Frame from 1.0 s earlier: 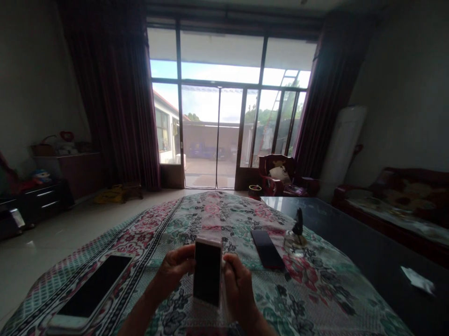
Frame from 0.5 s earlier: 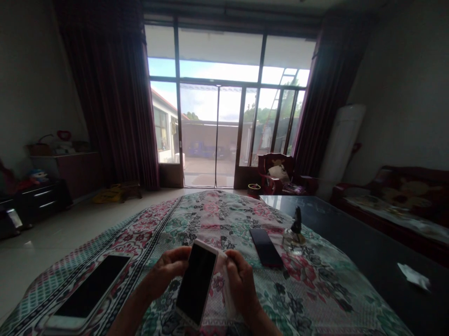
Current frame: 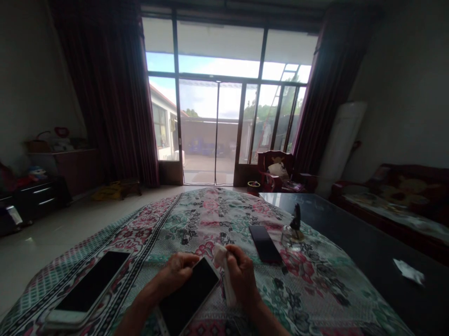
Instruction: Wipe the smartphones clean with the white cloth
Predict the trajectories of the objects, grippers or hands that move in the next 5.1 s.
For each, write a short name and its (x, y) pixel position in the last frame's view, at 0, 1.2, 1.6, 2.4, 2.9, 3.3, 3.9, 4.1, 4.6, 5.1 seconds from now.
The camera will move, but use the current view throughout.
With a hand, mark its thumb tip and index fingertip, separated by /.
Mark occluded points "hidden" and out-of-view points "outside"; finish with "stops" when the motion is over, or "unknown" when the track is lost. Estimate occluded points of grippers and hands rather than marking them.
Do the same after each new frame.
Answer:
white smartphone: (188, 297) (204, 281) (201, 281) (201, 280) (202, 282) (202, 281) (202, 276) (201, 274) (200, 274) (196, 271)
white cloth: (223, 268) (217, 283) (215, 287) (213, 271) (212, 288) (214, 281) (219, 270) (221, 265) (214, 261) (213, 275)
left hand: (195, 273)/(205, 275) (195, 297)/(210, 259) (195, 297)/(209, 263) (195, 298)/(207, 254) (195, 298)/(207, 255) (195, 298)/(206, 255) (196, 292)/(207, 253) (194, 292)/(203, 249) (188, 291)/(199, 250) (187, 286)/(198, 249)
right hand: (229, 252)/(222, 254) (222, 270)/(215, 273) (220, 268)/(215, 273) (220, 257)/(217, 257) (220, 277)/(216, 284) (223, 267)/(220, 272) (224, 262)/(221, 255) (228, 262)/(225, 260) (221, 259)/(216, 262) (220, 275)/(214, 273)

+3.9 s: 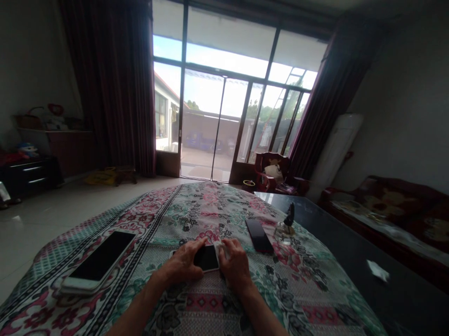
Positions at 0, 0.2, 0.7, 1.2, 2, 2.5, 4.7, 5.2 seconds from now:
white smartphone: (203, 259) (202, 257) (200, 257) (197, 254) (196, 242) (196, 242) (258, 234) (258, 234)
white cloth: (222, 253) (223, 249) (216, 245) (215, 257) (226, 278) stops
left hand: (197, 272)/(207, 239) (196, 271)/(204, 236) (190, 270)/(200, 236) (189, 266)/(199, 236) (198, 248)/(192, 231) (187, 242)/(187, 228) unknown
right hand: (224, 248)/(220, 242) (226, 248)/(223, 247) (220, 246)/(215, 248) (219, 259)/(214, 257) (206, 250)/(203, 253) (206, 254)/(208, 238) (263, 253)/(262, 232) (264, 252)/(264, 231)

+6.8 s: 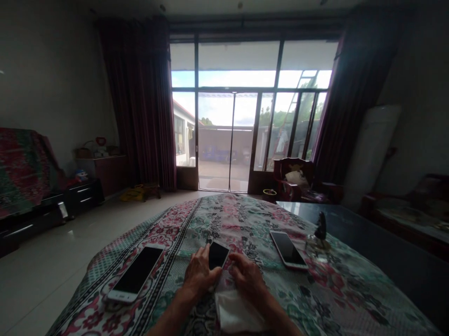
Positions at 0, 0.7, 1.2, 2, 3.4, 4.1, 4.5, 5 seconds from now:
white cloth: (237, 312) (237, 312) (225, 313) (219, 248) (216, 276) (227, 265) (220, 251) (215, 273)
white smartphone: (216, 259) (218, 262) (220, 265) (221, 269) (221, 262) (221, 267) (221, 269) (221, 265)
left hand: (216, 266)/(209, 245) (205, 256)/(209, 246) (208, 257)/(212, 247) (216, 294)/(219, 266) (215, 295)/(213, 255) stops
right hand: (235, 269)/(228, 259) (237, 264)/(229, 255) (229, 326)/(223, 323) (222, 251)/(216, 255) (224, 281)/(214, 284) (234, 273)/(224, 276) (225, 256)/(218, 258) (222, 279)/(214, 282)

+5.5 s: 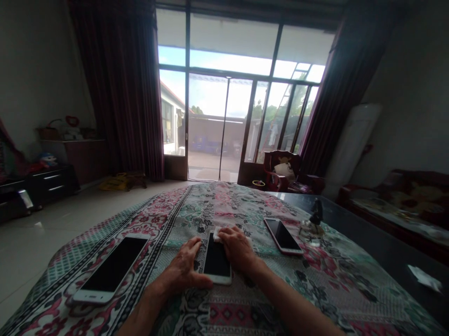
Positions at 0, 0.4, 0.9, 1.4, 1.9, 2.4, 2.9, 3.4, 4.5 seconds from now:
white cloth: (218, 235) (213, 260) (227, 242) (228, 242) (223, 252) (237, 242) (226, 245) (235, 237) (225, 256)
white smartphone: (218, 258) (218, 254) (219, 257) (218, 253) (218, 253) (231, 254) (227, 262) (227, 264) (216, 257)
left hand: (209, 284)/(205, 242) (209, 284)/(206, 243) (210, 284)/(209, 247) (204, 259)/(211, 250) (203, 261)/(211, 248) (220, 268)/(222, 251) (229, 275)/(219, 260) (218, 275)/(218, 241) (202, 274)/(204, 245)
right hand: (224, 240)/(216, 241) (223, 269)/(211, 271) (234, 248)/(225, 245) (235, 250)/(225, 248) (232, 263)/(221, 262) (245, 246)/(239, 248) (234, 248)/(227, 248) (244, 242)/(236, 240) (231, 265)/(221, 263)

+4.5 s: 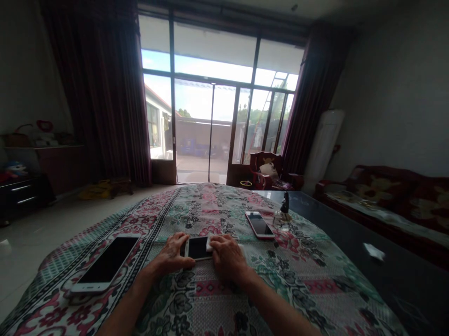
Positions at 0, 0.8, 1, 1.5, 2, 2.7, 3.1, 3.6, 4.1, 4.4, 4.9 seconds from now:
white cloth: (210, 245) (219, 235) (225, 238) (230, 252) (227, 244) (229, 252) (224, 237) (227, 251) (219, 233) (218, 234) (222, 230)
left hand: (191, 262)/(192, 238) (191, 260)/(190, 240) (191, 259)/(191, 240) (196, 260)/(196, 234) (207, 260)/(206, 240) (209, 261)/(206, 239) (209, 262)/(207, 239) (209, 262)/(207, 238) (209, 262)/(207, 237) (211, 260)/(207, 233) (196, 257)/(194, 234)
right hand: (215, 251)/(206, 250) (225, 240)/(216, 238) (230, 244)/(223, 242) (238, 260)/(229, 255) (232, 245)/(226, 245) (234, 255)/(226, 254) (226, 238)/(221, 241) (232, 253)/(228, 258) (221, 237)/(219, 241) (220, 238)/(217, 240) (223, 235)/(221, 236)

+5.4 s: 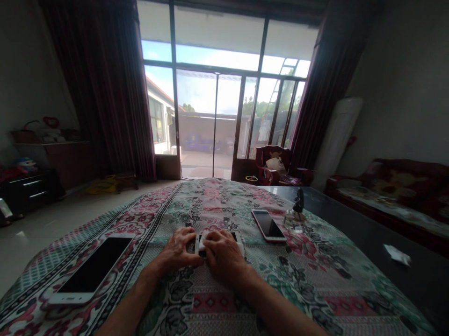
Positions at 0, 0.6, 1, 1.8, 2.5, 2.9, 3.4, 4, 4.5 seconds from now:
white cloth: (203, 242) (210, 239) (200, 249) (199, 251) (201, 254) (210, 244) (208, 240) (226, 231) (236, 235)
right hand: (207, 249)/(203, 251) (213, 246)/(209, 249) (207, 254)/(200, 256) (204, 252)/(199, 257) (207, 258)/(201, 263) (217, 249)/(211, 252) (212, 246)/(206, 248) (229, 235)/(224, 236) (241, 238)/(234, 235)

